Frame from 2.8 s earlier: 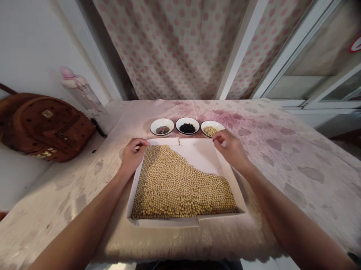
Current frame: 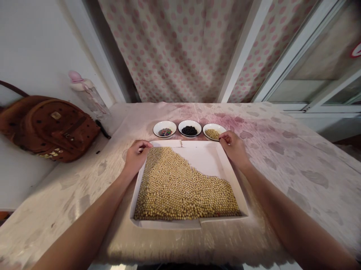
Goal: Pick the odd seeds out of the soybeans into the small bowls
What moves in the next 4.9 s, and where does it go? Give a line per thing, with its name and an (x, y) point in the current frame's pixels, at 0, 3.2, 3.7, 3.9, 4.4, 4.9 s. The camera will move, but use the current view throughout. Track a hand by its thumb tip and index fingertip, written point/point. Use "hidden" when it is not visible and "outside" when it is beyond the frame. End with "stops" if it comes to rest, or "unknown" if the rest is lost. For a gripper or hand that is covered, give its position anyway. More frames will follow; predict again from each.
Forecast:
left hand: (149, 147)/(151, 147) (142, 147)/(136, 156) (142, 150)/(141, 156) (142, 149)/(141, 155) stops
right hand: (222, 139)/(221, 138) (217, 147)/(215, 149) (216, 149)/(214, 150) (217, 149)/(214, 148) stops

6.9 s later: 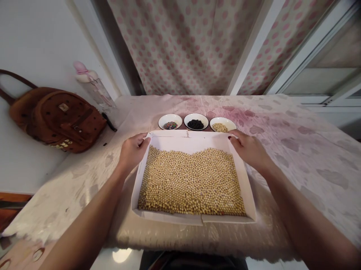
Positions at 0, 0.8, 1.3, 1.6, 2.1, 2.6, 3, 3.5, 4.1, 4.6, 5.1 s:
white cardboard tray of soybeans: (192, 175) (195, 179) (196, 176) (196, 176) (196, 176) (191, 179) (200, 177) (195, 174) (189, 173) (191, 171) (193, 172)
left hand: (149, 139)/(150, 137) (153, 141)/(154, 138) (152, 141)/(154, 136) (151, 140)/(152, 134) (147, 185)/(141, 190) (139, 183)/(131, 193) (142, 184)/(132, 194) (143, 184)/(137, 192) (137, 182)/(132, 189) (139, 180)/(135, 187) (139, 179)/(136, 186)
right hand: (233, 138)/(226, 133) (234, 135)/(233, 138) (221, 141)/(221, 146) (220, 142)/(220, 145) (235, 159)/(235, 150) (236, 163)/(232, 158) (238, 165)/(235, 159) (237, 165)/(233, 157) (232, 164)/(227, 155) (233, 162)/(229, 154) (230, 163)/(228, 155)

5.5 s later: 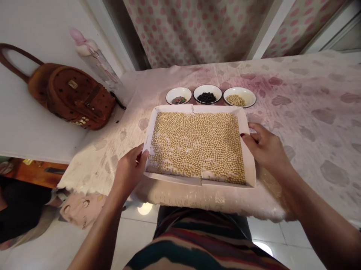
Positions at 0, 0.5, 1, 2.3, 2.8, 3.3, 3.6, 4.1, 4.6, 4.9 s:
white cardboard tray of soybeans: (199, 144) (202, 145) (201, 146) (204, 148) (209, 146) stops
left hand: (147, 153)/(149, 155) (149, 153)/(150, 154) (149, 154)/(151, 152) (152, 153)/(152, 146) (161, 146)/(160, 139) (173, 113)/(179, 111) (168, 109)/(173, 109) (171, 113)/(176, 113) stops
right hand: (243, 136)/(241, 128) (245, 136)/(243, 128) (249, 136)/(247, 127) (247, 137)/(245, 129) (262, 131)/(258, 123) (237, 111)/(226, 111) (240, 112)/(227, 115) (242, 117)/(229, 118) (242, 115)/(234, 118) (243, 117)/(237, 123)

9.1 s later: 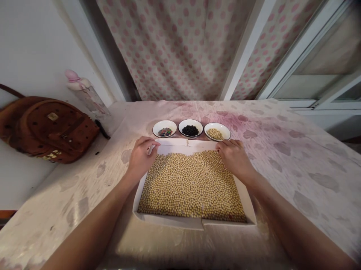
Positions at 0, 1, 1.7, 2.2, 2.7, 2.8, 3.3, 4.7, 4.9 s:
right hand: (221, 148)/(218, 151) (220, 147)/(218, 150) (219, 147)/(217, 149) (223, 141)/(220, 142) (224, 144)/(217, 145) (221, 147)/(215, 150) stops

